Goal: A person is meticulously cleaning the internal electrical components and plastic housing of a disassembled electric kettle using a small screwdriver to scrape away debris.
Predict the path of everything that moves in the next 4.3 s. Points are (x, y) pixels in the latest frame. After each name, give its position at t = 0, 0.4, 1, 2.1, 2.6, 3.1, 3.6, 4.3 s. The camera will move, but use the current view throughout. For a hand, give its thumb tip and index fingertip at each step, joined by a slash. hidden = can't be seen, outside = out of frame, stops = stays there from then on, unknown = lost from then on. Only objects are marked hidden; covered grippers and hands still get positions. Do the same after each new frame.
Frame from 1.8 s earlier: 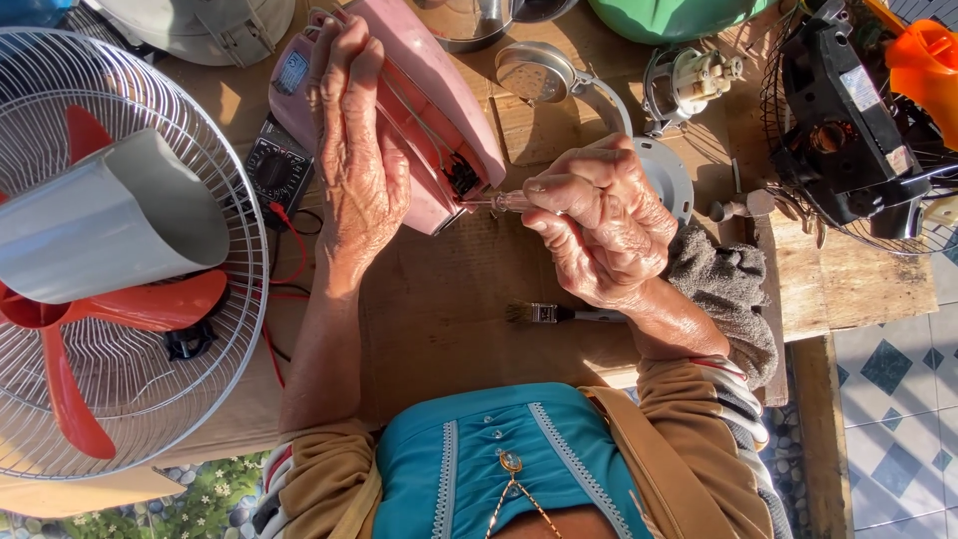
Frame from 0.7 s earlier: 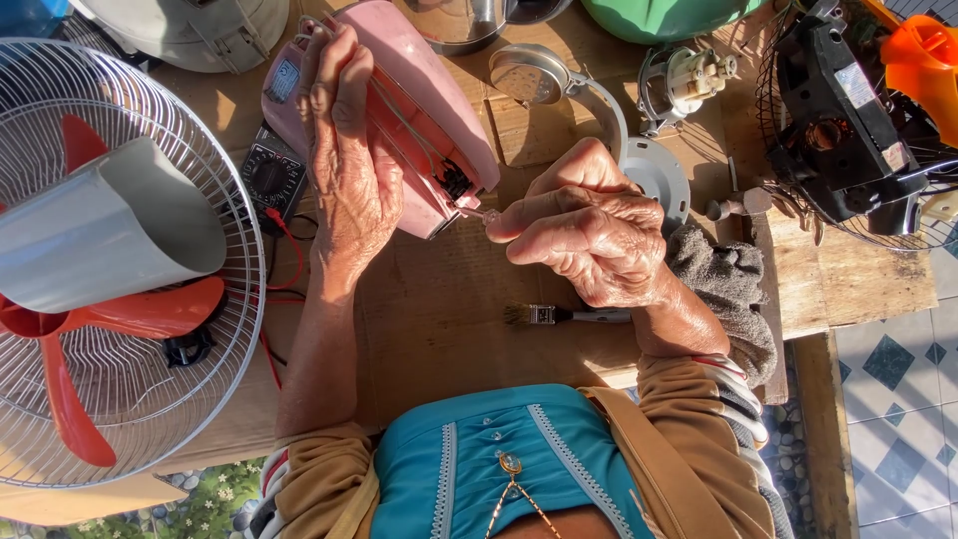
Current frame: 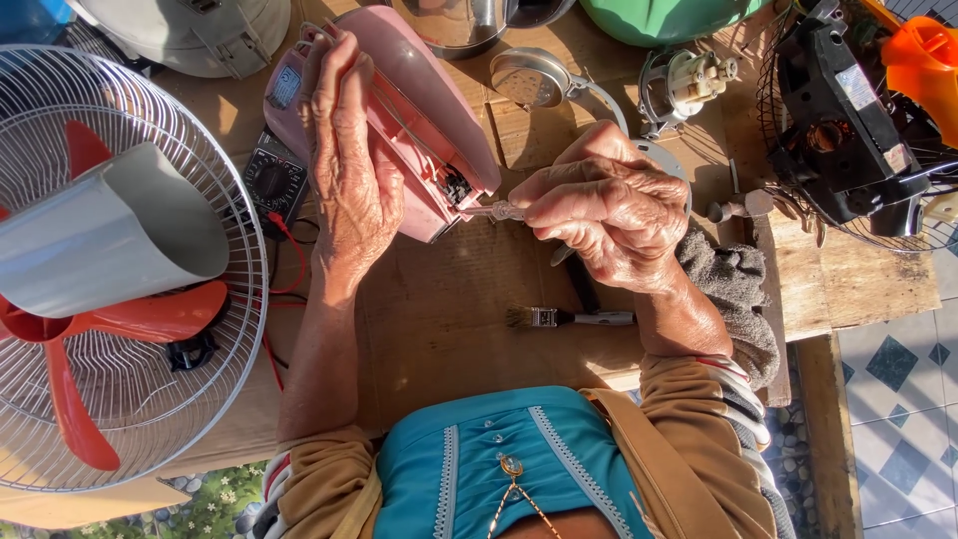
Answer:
small clear-handled screwdriver: (506, 211) (522, 189) (494, 240) (516, 224) (515, 244) (527, 221) (549, 212) (525, 219)
left hand: (355, 144)/(364, 62) (356, 142)/(365, 63) (377, 122)/(366, 61) (374, 141)/(370, 63) (370, 121)/(377, 57) (389, 53)/(382, 73) (369, 58)/(365, 107) (345, 93)/(349, 122)
right hand: (556, 225)/(534, 215) (553, 188)/(551, 155) (546, 296)/(513, 276) (527, 244)/(525, 218) (572, 252)/(532, 261) (530, 226)/(545, 219) (543, 225)/(578, 199) (567, 246)/(538, 233)

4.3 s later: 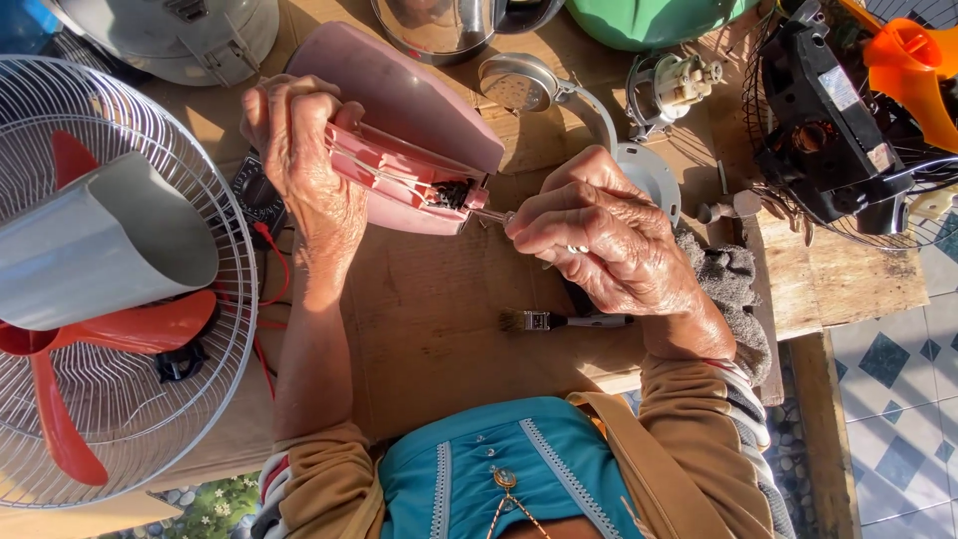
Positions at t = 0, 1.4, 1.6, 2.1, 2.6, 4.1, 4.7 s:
small clear-handled screwdriver: (512, 222) (555, 173) (552, 176) (571, 168) (586, 171) (539, 209) (531, 235)
left hand: (333, 98)/(338, 127) (316, 108)/(340, 121) (325, 103)/(341, 124) (338, 100)/(352, 126) (319, 104)/(336, 120) (339, 104)/(351, 127) (347, 102)/(353, 128)
right hand: (554, 249)/(526, 235) (569, 164)/(583, 151) (563, 169)/(578, 153) (496, 203)/(476, 207) (479, 206)/(461, 200) (555, 242)/(536, 204) (543, 253)/(529, 242)

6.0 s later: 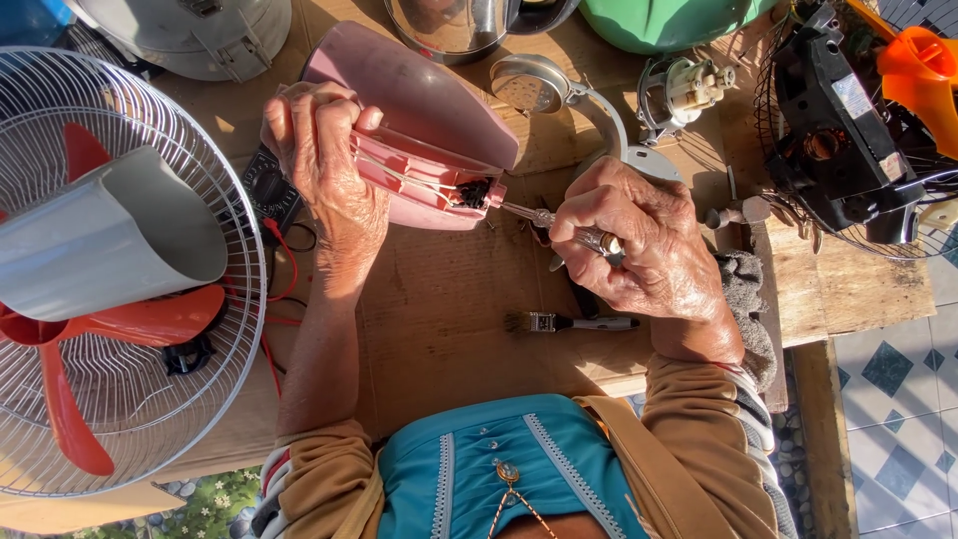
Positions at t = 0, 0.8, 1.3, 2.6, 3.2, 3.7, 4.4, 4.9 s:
small clear-handled screwdriver: (554, 223) (558, 229) (518, 212) (504, 231) (541, 214) (602, 192) (563, 206) (556, 228)
left hand: (352, 105)/(363, 129) (350, 106)/(362, 132) (339, 105)/(352, 126) (320, 117)/(347, 121) (335, 108)/(351, 125) (343, 107)/(355, 131) (345, 108)/(359, 132) (351, 107)/(363, 132)
right hand: (560, 229)/(560, 233) (569, 240)/(573, 231) (492, 202)/(494, 195) (505, 192)/(489, 201) (508, 191)/(503, 188) (700, 154)/(646, 207) (590, 208)/(575, 223) (540, 240)/(557, 234)

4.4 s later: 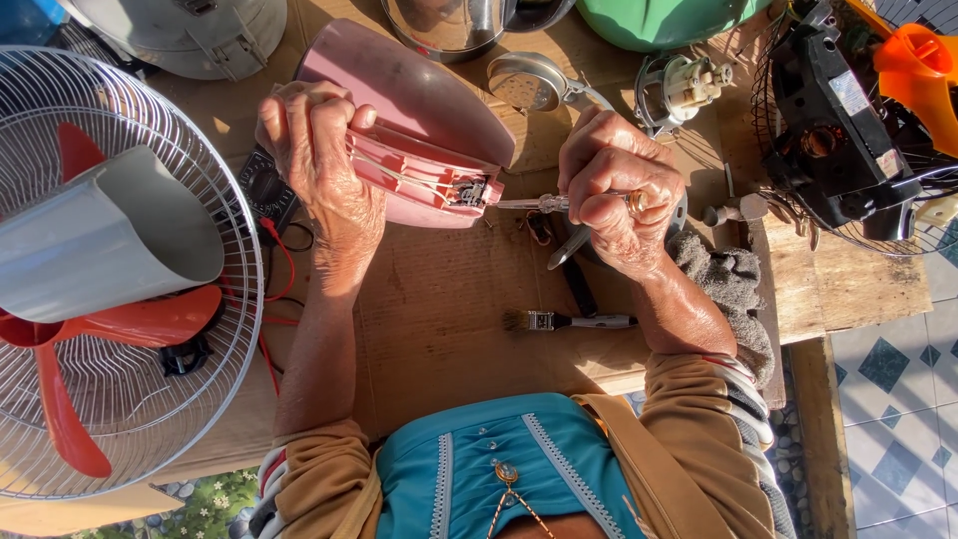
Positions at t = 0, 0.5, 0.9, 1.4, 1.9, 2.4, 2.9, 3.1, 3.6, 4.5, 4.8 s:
small clear-handled screwdriver: (563, 202) (556, 225) (557, 215) (553, 216) (548, 219) (505, 218) (514, 232) (518, 222) (556, 201) (517, 245) (520, 243)
left hand: (342, 106)/(357, 130) (348, 104)/(361, 129) (345, 106)/(361, 127) (345, 102)/(358, 126) (347, 102)/(358, 128) (343, 105)/(358, 128) (347, 101)/(360, 127) (344, 103)/(357, 126) (329, 100)/(344, 119) (314, 85)/(325, 110) (319, 87)/(326, 111)
right hand: (590, 203)/(575, 219) (540, 237)/(556, 231) (543, 228)/(540, 204) (558, 239)/(555, 214) (550, 236)/(550, 212) (502, 200)/(491, 191) (490, 206)/(486, 192) (492, 190)/(489, 195) (546, 186)/(536, 190) (471, 248)/(476, 259) (465, 255)/(477, 259)

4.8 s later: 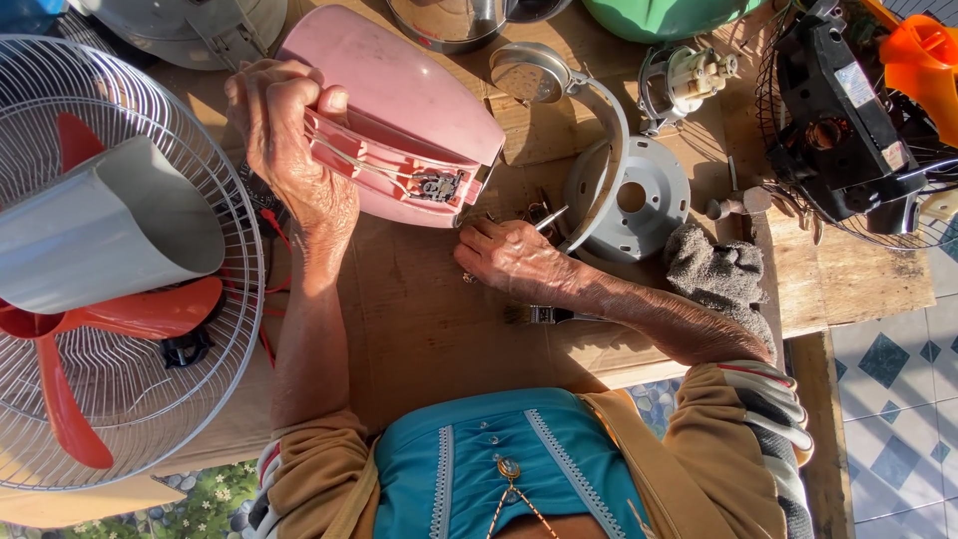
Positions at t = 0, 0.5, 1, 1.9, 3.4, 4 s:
small clear-handled screwdriver: (521, 240) (643, 161) (537, 176) (541, 178) (545, 175) (524, 227)
left hand: (318, 80)/(325, 105) (316, 81)/(324, 107) (321, 84)/(326, 112) (324, 84)/(328, 113) (326, 84)/(332, 113) (348, 85)/(347, 116)
right hand: (465, 251)/(477, 255) (655, 188)/(634, 147) (543, 196)/(547, 163) (547, 192)/(552, 162) (546, 190)/(559, 157) (520, 250)/(522, 220)

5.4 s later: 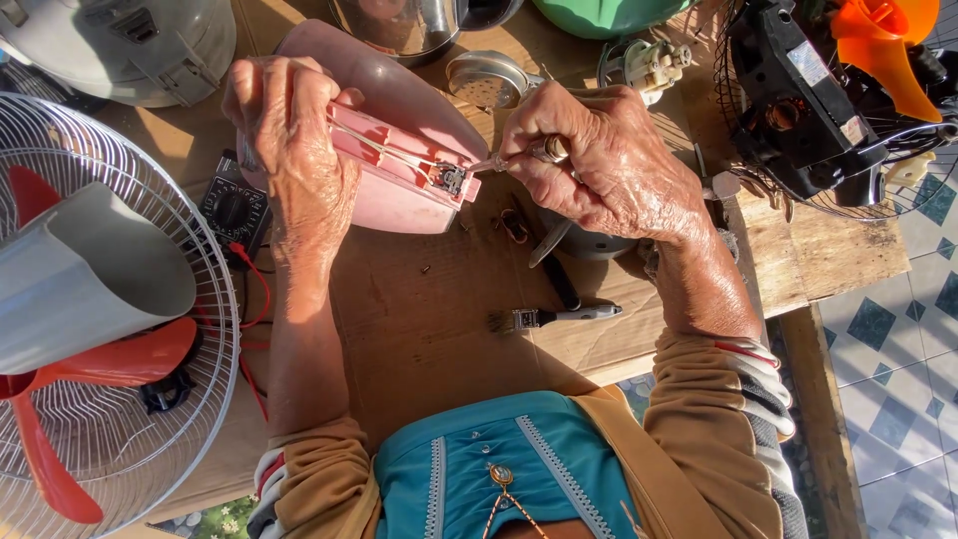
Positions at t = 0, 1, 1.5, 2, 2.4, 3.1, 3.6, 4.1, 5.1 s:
pink electric kettle body: (377, 135) (378, 133) (379, 134) (377, 133) (382, 134) (380, 136) (381, 133) (379, 135) (349, 140)
small clear-handled screwdriver: (516, 157) (511, 180) (506, 192) (521, 192) (515, 211) (524, 186) (537, 161) (536, 189) (516, 192)
left hand: (329, 97)/(334, 106) (318, 110)/(327, 119) (328, 100)/(325, 126) (315, 110)/(331, 126) (320, 104)/(326, 129) (315, 109)/(323, 131) (325, 92)/(324, 127) (318, 101)/(324, 125) (265, 123)/(271, 149)
right hand: (519, 155)/(516, 147) (498, 196)/(513, 171) (486, 199)/(507, 190) (521, 207)/(530, 189) (514, 223)/(531, 214) (547, 185)/(552, 191) (549, 168)/(581, 132) (538, 205)/(528, 167) (534, 213)/(561, 197)

